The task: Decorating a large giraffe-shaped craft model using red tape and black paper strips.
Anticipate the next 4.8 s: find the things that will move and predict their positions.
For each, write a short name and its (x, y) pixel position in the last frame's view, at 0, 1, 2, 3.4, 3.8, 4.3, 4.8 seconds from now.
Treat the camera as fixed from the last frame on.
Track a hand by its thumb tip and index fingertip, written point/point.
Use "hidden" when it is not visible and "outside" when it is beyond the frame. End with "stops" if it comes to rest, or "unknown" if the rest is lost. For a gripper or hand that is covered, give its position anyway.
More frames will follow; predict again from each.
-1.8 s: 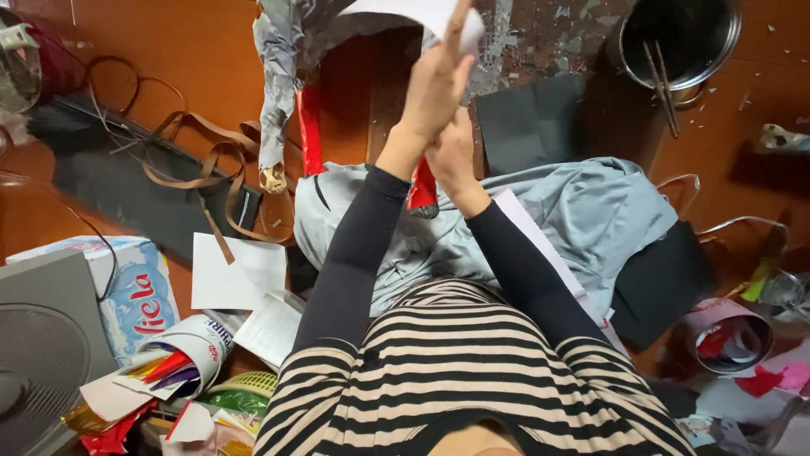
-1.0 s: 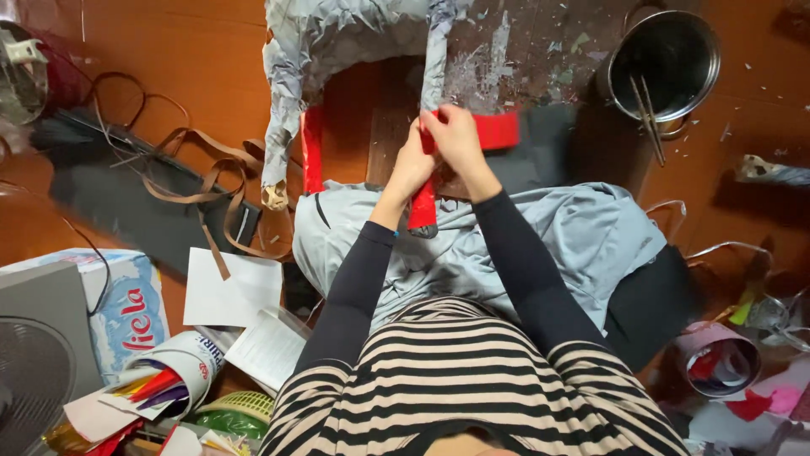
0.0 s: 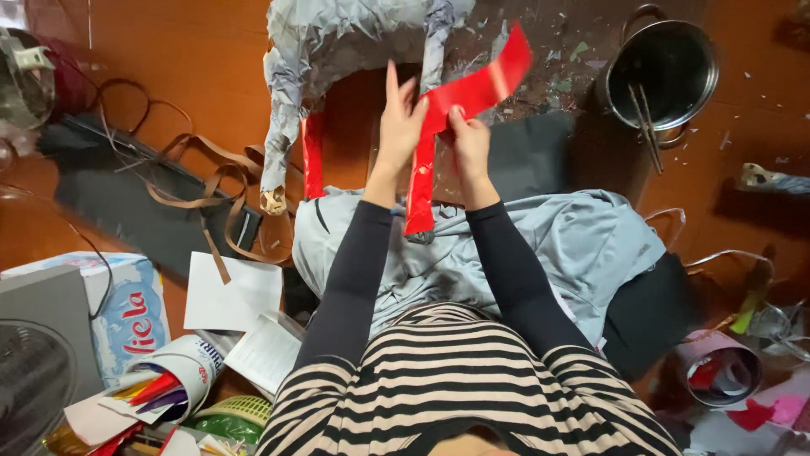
giraffe-shaped craft model: (358, 32) (352, 18) (348, 44) (349, 43) (347, 32) (343, 36) (373, 54)
red strip with white backing: (478, 86) (422, 57) (422, 78) (447, 96) (431, 92) (421, 96) (443, 114)
left hand: (426, 98)/(391, 63) (422, 84)/(382, 33) (424, 83)/(426, 57) (421, 72)/(423, 54) (438, 105)/(414, 78) (413, 174)/(382, 134) (259, 228)/(284, 213)
right hand: (455, 105)/(448, 100) (441, 74)/(419, 76) (570, 145)/(566, 133) (446, 108)/(443, 116) (458, 110)/(454, 112) (437, 74)/(436, 65) (461, 82)/(437, 84)

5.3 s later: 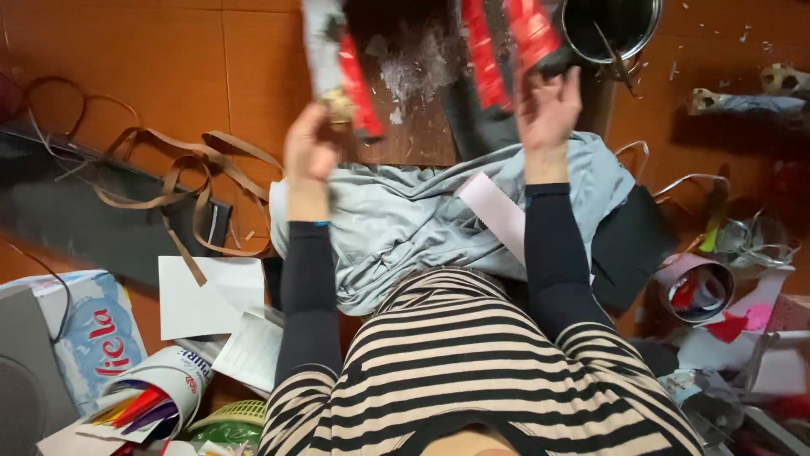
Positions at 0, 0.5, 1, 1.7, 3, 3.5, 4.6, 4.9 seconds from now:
black paper sheet: (481, 127) (484, 98) (432, 117) (408, 151) (553, 156) (656, 195) (461, 141) (458, 148)
left hand: (319, 104)/(328, 99) (365, 142)/(378, 134) (424, 156)/(425, 144) (391, 159)/(401, 154) (400, 161)/(413, 163) (449, 175)/(458, 163) (421, 166)/(418, 147) (422, 165)/(407, 137)
right hand: (537, 68)/(539, 58) (451, 145)/(474, 120) (425, 172)/(427, 162) (456, 181)/(441, 154) (588, 200)/(583, 199) (606, 212)/(610, 206) (576, 200)/(615, 164) (488, 172)/(481, 159)

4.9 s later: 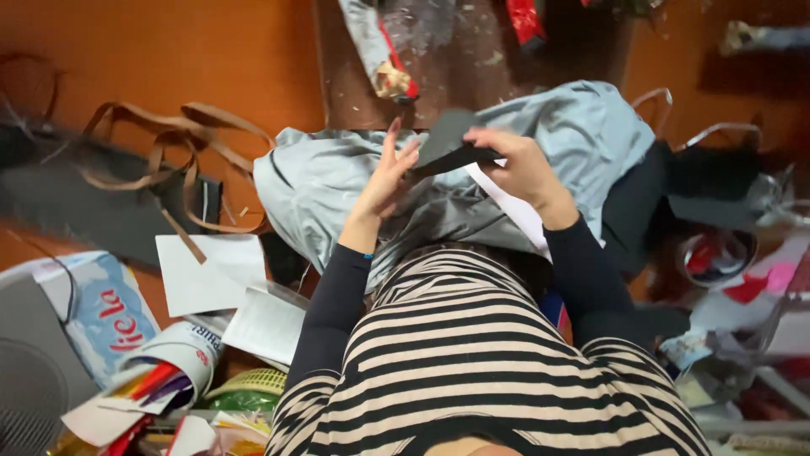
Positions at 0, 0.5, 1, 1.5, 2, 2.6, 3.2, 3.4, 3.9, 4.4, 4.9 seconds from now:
giraffe-shaped craft model: (373, 38) (373, 38) (373, 38) (373, 38) (373, 38) outside outside outside outside outside outside
black paper sheet: (449, 143) (442, 143) (413, 112) (399, 85) (392, 96) (407, 130) (445, 115) (440, 111) (424, 135) (420, 138) (412, 145)
left hand: (415, 155)/(399, 122) (396, 133)/(413, 128) (376, 99)/(400, 92) (396, 101)/(417, 83) (408, 68)/(417, 55) (411, 64)/(406, 49) (436, 66)/(405, 41) (437, 63)/(409, 48) (396, 66)/(415, 46) (392, 74)/(378, 48) (382, 80)/(422, 59)
right hand: (486, 162)/(477, 149) (469, 133)/(465, 98) (480, 121)/(467, 67) (424, 65)/(442, 66) (406, 64)/(420, 56) (413, 70)/(420, 63) (465, 117)/(456, 102) (438, 76)/(431, 63) (409, 60)/(403, 41) (405, 65)/(395, 34) (388, 68)/(401, 9)

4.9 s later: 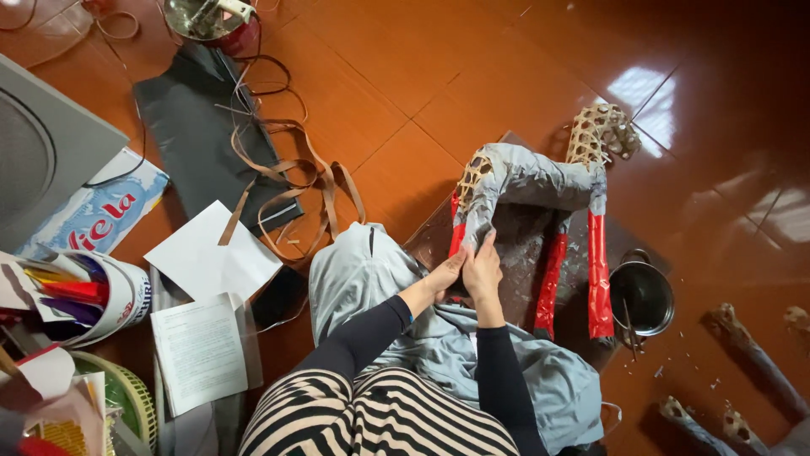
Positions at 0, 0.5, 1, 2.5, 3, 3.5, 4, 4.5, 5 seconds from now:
giraffe-shaped craft model: (532, 180) (534, 181) (499, 208) (588, 188) (557, 179) (532, 231) stops
black paper sheet: (459, 286) (464, 282) (470, 282) (482, 276) (472, 270) (479, 287) (479, 287) (479, 287) hidden
red strip with white backing: (484, 362) (484, 362) (495, 349) hidden (661, 262) (544, 310) (539, 286) (545, 288) (552, 298)
left hand: (460, 246)/(483, 258) (478, 272)/(476, 265) (477, 275)/(472, 278) (476, 274)/(473, 275) (475, 245)/(478, 256) (470, 235)/(478, 242) (468, 250)/(470, 249) (465, 272)/(469, 271) (465, 273)/(467, 279)
right hand: (467, 244)/(494, 230) (496, 277)/(513, 266) (487, 370)/(497, 359) (609, 303)/(607, 301) (647, 285)/(670, 265) (483, 267)/(481, 249) (487, 277)/(487, 261) (510, 300)/(510, 301) (515, 291)/(515, 288)

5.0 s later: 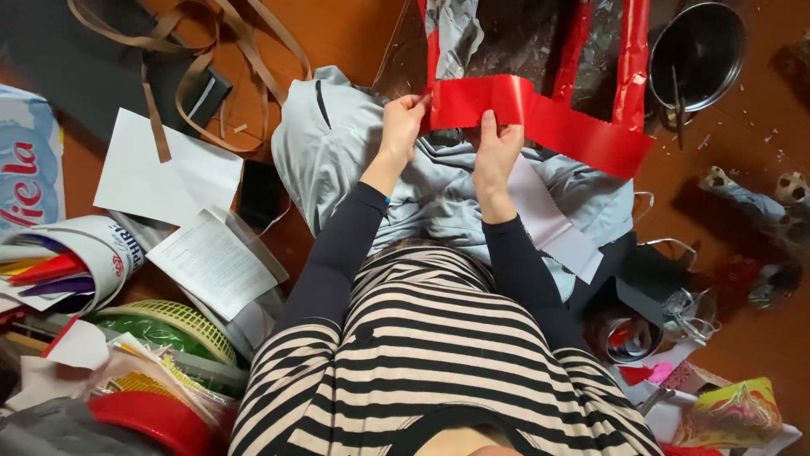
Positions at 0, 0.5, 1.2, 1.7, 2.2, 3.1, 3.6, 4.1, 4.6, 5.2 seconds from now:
giraffe-shaped craft model: (475, 25) (475, 25) (493, 19) (499, 15) outside (501, 10) (524, 7) outside (498, 2) outside
black paper sheet: hidden hidden hidden hidden (456, 151) hidden hidden (452, 157) (452, 163) (458, 171)
red strip with white backing: (534, 117) (537, 113) (560, 124) (405, 32) (468, 44) (481, 95) outside (473, 45) (529, 90) (428, 51)
left hand: (427, 95)/(433, 102) (452, 106)/(446, 84) (463, 123)/(456, 94) (401, 7)/outside (470, 93)/(443, 53) (468, 120)/(455, 81) outside (474, 97)/(450, 50) (470, 108)/(449, 56) (440, 60)/(389, 10)
right hand: (489, 109)/(489, 104) (489, 109)/(487, 109) (443, 87)/(440, 94) (442, 88)/(462, 62) (484, 89)/(474, 86) (443, 75)/(442, 80) (450, 76)/(500, 45) (491, 80)/(487, 73) (466, 75)/(459, 77) (457, 61)/(451, 52)

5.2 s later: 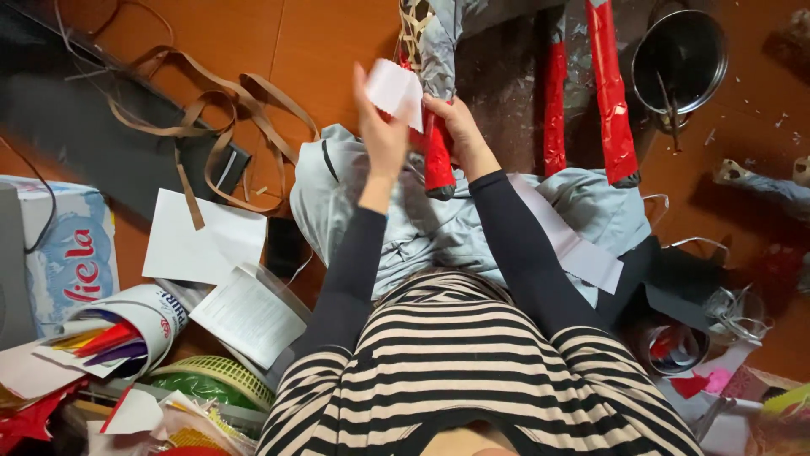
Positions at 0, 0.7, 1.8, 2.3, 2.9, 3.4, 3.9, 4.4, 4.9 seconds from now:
giraffe-shaped craft model: (456, 25) (451, 17) outside outside outside outside outside outside outside
black paper sheet: (440, 193) (431, 191) (432, 210) (431, 202) (429, 197) (427, 199) (430, 199) (432, 195) (435, 189)
red strip with white backing: (396, 94) (502, 79) (359, 52) outside (416, 17) (410, 12) (413, 21) (400, 11) (394, 15)
left hand: (409, 99)/(356, 67) (447, 107)/(428, 79) (399, 64)/(370, 38) (457, 39)/(426, 14) (412, 33)/outside (422, 29)/(421, 1) (413, 20)/(411, 14) (398, 3)/outside (405, 21)/(393, 9)
right hand: (426, 97)/(421, 90) (466, 90)/(460, 92) (437, 66)/(418, 101) (437, 98)/(416, 104) (436, 130)/(424, 122) (434, 132)/(423, 123) (438, 132)/(425, 126) (438, 127)/(422, 121) (435, 122)/(420, 129)

